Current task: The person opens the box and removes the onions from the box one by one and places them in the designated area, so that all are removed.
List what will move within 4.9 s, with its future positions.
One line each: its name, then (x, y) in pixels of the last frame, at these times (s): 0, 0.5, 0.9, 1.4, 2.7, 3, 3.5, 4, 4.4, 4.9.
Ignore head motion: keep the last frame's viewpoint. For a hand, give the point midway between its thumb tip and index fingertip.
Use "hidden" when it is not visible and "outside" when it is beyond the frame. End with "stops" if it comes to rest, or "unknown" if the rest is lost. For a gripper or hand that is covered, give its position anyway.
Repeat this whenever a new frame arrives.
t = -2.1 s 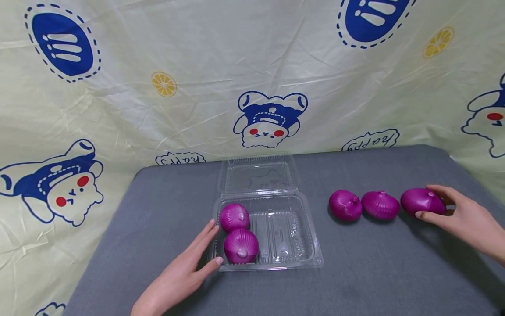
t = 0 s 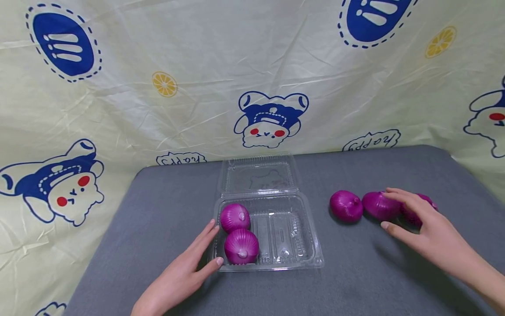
purple onion: (241, 247) (241, 247) (241, 247) (241, 247) (241, 247) (243, 247) (245, 246) (249, 241) (260, 229) (272, 223)
right hand: (386, 209) (355, 221) (326, 231) (296, 247) (249, 240) (249, 243) (252, 243) (254, 239) (265, 229) (278, 213)

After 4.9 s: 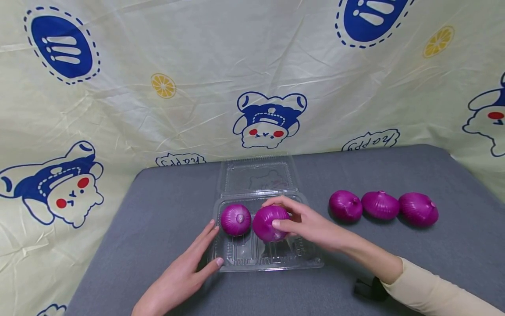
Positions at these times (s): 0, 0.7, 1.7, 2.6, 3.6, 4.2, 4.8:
purple onion: (271, 224) (298, 225) (350, 235) (366, 237) (357, 238) stops
right hand: (277, 214) (300, 217) (351, 234) (368, 236) (374, 236) (343, 227) (297, 228)

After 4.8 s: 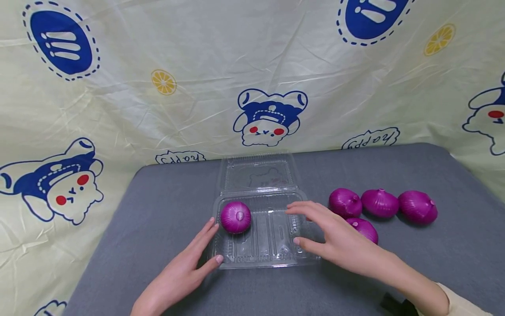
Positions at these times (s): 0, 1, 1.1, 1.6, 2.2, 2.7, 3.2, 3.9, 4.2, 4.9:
purple onion: (236, 217) (236, 217) (235, 217) (235, 225) (237, 232) (246, 229) (249, 231) (266, 233) (282, 222) (313, 220)
right hand: (297, 226) (246, 218) (245, 217) (239, 223) (244, 234) (251, 232) (254, 231) (272, 235) (288, 226) (321, 223)

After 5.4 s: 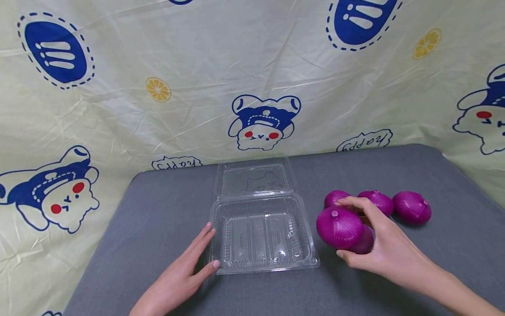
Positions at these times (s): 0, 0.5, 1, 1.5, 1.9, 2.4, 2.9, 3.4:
purple onion: (340, 227) (366, 232) (388, 234) (397, 238) (394, 238) (391, 236) stops
right hand: (343, 229) (364, 234) (386, 235) (395, 240) (394, 239) (391, 236) (390, 235) (390, 230)

